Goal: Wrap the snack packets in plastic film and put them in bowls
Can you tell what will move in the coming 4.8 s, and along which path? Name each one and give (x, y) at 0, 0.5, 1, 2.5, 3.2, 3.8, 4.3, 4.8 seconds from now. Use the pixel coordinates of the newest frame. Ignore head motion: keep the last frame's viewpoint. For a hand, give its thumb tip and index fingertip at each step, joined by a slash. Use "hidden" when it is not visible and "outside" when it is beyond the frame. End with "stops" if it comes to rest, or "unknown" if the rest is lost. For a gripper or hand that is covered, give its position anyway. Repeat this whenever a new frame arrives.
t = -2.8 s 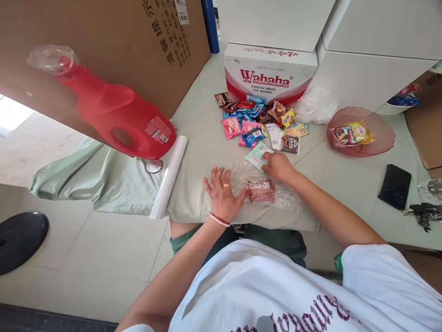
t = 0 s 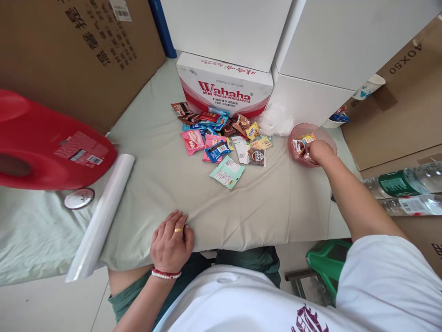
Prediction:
clear plastic film sheet: hidden (275, 124) (277, 136) (229, 225) (221, 218) (230, 226) (230, 228) (233, 225)
left hand: (186, 226)/(188, 216) (186, 226)/(188, 217) (186, 226)/(188, 217) (207, 215)/(206, 218) (193, 220)/(205, 221) (224, 225)/(224, 223) (227, 232)/(227, 225) (216, 229)/(211, 226)

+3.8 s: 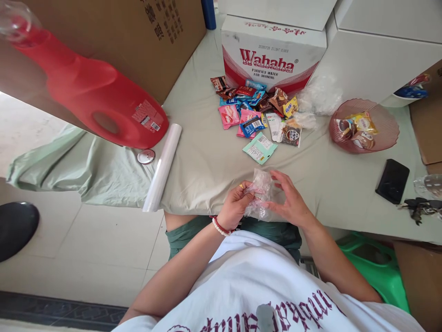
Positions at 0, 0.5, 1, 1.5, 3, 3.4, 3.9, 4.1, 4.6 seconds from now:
clear plastic film sheet: (261, 194) (262, 196) (263, 194) (267, 189) (247, 192) (261, 188) (265, 187) stops
left hand: (258, 190)/(255, 191) (260, 197)/(258, 193) (248, 194)/(242, 192) (250, 204)/(249, 191) (212, 177)/(208, 178) (235, 185)/(244, 180) (234, 174)/(231, 166) (232, 177)/(230, 169) (229, 189)/(232, 179)
right hand: (265, 201)/(271, 171) (286, 179)/(274, 177) (289, 186)/(285, 180) (287, 170)/(290, 176) (280, 177)/(284, 180) (280, 180)/(284, 184) (292, 192)/(296, 196) (301, 190)/(302, 190) (236, 206)/(228, 198)

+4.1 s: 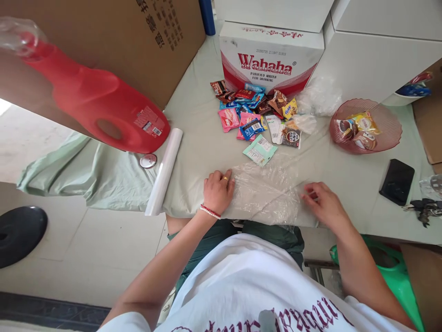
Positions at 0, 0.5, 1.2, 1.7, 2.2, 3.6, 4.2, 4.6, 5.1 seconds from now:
clear plastic film sheet: (267, 192) (268, 191) (269, 187) (267, 185) (263, 180) (262, 192) stops
brown snack packet: (277, 101) (277, 101) (277, 101) (277, 101) (277, 101) (281, 102) (259, 180) (257, 186) (260, 184)
left hand: (233, 180)/(231, 171) (229, 192)/(232, 181) (230, 173)/(228, 162) (230, 168)/(229, 160) (242, 184)/(239, 166) (245, 187)/(240, 167) (245, 189)/(238, 169) (240, 190)/(237, 170) (224, 189)/(236, 179)
right hand: (302, 192)/(304, 192) (237, 209)/(229, 201) (237, 210)/(228, 200) (238, 210)/(229, 200) (239, 212)/(231, 205) (283, 105)/(286, 101) (263, 186)/(256, 172) (263, 192)/(256, 177) (287, 213)/(277, 208)

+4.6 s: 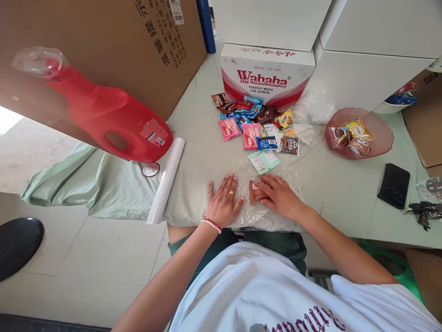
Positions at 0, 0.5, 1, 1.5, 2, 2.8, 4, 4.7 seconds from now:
clear plastic film sheet: (262, 201) (262, 197) (255, 195) (252, 186) (252, 188) (234, 186) (246, 182) (280, 165)
brown snack packet: (258, 192) (260, 190) (260, 190) (256, 187) (255, 190) (243, 189) (246, 183) (279, 165)
left hand: (241, 196)/(238, 177) (225, 196)/(237, 186) (233, 224)/(241, 205) (223, 189)/(230, 193) (223, 185)/(224, 188) (224, 180)/(224, 182) (254, 208)/(258, 205) (222, 193)/(225, 192)
right hand: (263, 197)/(256, 183) (287, 219)/(278, 214) (276, 185)/(278, 188) (282, 184)/(284, 190) (251, 169)/(236, 157) (240, 189)/(243, 189) (250, 179)/(248, 180) (292, 164)/(283, 158)

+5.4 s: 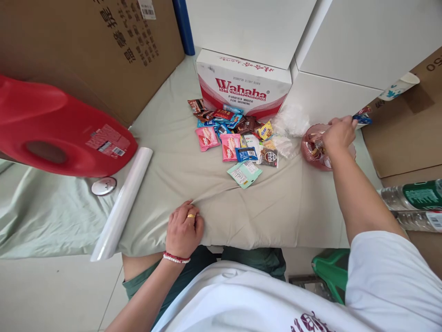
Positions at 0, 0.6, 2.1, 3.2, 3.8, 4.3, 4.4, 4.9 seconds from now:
clear plastic film sheet: (285, 146) (286, 154) (240, 220) (232, 221) (242, 219) (244, 217) (242, 213) (232, 204)
left hand: (197, 215)/(202, 212) (196, 216)/(200, 214) (217, 207)/(221, 217) (198, 219)/(207, 214) (213, 217)/(232, 208) (225, 208)/(222, 196) (214, 204)/(216, 197) (194, 199)/(195, 191)
right hand: (332, 123)/(330, 127) (287, 156)/(285, 155) (257, 201)/(259, 190) (251, 204)/(252, 203) (251, 209)/(254, 190) (253, 214)/(257, 193) (255, 215)/(258, 193) (259, 214)/(262, 196)

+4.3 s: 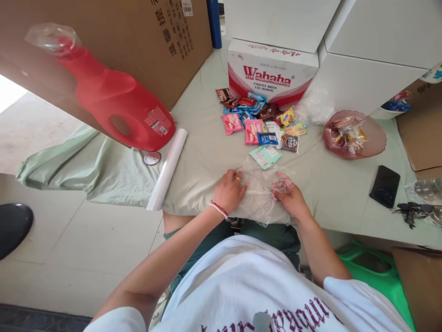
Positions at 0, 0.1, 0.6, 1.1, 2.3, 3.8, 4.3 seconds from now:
clear plastic film sheet: (262, 192) (261, 188) (251, 178) (254, 181) (254, 191) (249, 193) (249, 193)
dark brown and red snack packet: (223, 95) (223, 95) (223, 95) (223, 95) (223, 95) (214, 94) (213, 108)
left hand: (245, 184)/(242, 175) (235, 180)/(237, 176) (220, 173)/(220, 167) (230, 193)/(232, 174) (222, 204)/(226, 176) (220, 200)/(226, 177) (220, 199)/(225, 178)
right hand: (271, 190)/(275, 174) (273, 191)/(276, 174) (276, 192)/(280, 177) (277, 193)/(281, 177) (278, 186)/(272, 182) (213, 90)/(218, 89) (218, 102)/(216, 102)

